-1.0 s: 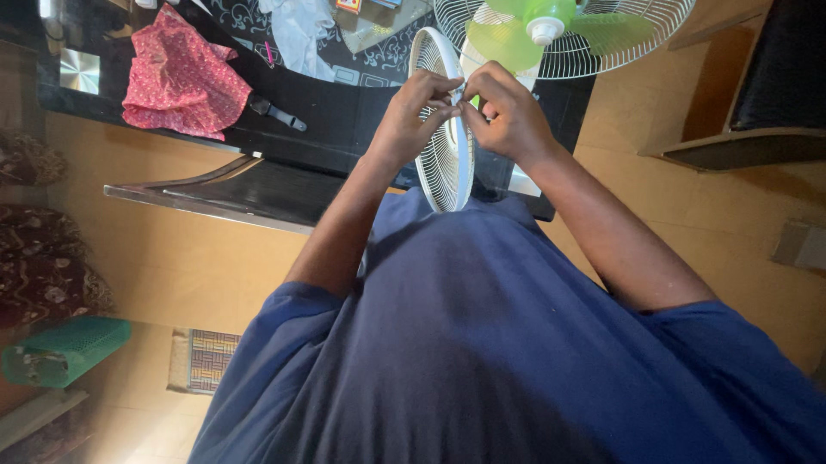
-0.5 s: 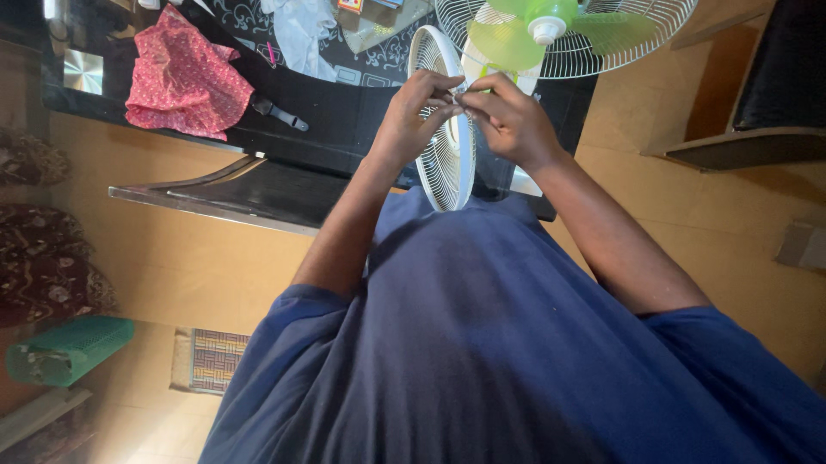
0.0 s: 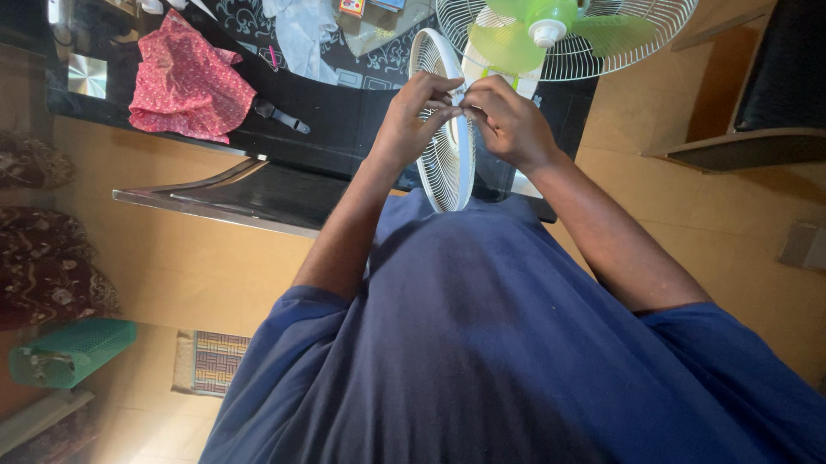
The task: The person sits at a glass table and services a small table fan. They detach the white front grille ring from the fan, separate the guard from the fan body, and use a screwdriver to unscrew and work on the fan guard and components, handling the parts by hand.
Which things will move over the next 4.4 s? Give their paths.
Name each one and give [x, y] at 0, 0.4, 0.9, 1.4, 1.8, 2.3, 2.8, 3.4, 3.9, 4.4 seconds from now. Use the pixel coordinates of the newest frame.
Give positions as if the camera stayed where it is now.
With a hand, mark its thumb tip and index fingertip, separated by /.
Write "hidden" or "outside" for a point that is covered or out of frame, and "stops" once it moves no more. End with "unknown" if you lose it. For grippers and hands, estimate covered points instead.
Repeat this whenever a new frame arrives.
left hand: [458, 114]/[460, 83] [460, 115]/[461, 84] [458, 106]/[456, 75] [452, 104]/[451, 75] [450, 101]/[449, 71] [453, 102]/[442, 65] [454, 102]/[441, 70] stops
right hand: [467, 115]/[468, 105] [482, 101]/[482, 96] [475, 100]/[474, 96] [485, 68]/[483, 67] [471, 79]/[469, 78] [458, 93]/[460, 88] [459, 97]/[464, 88] [465, 95]/[467, 90] [464, 104]/[462, 95] [459, 99]/[467, 88]

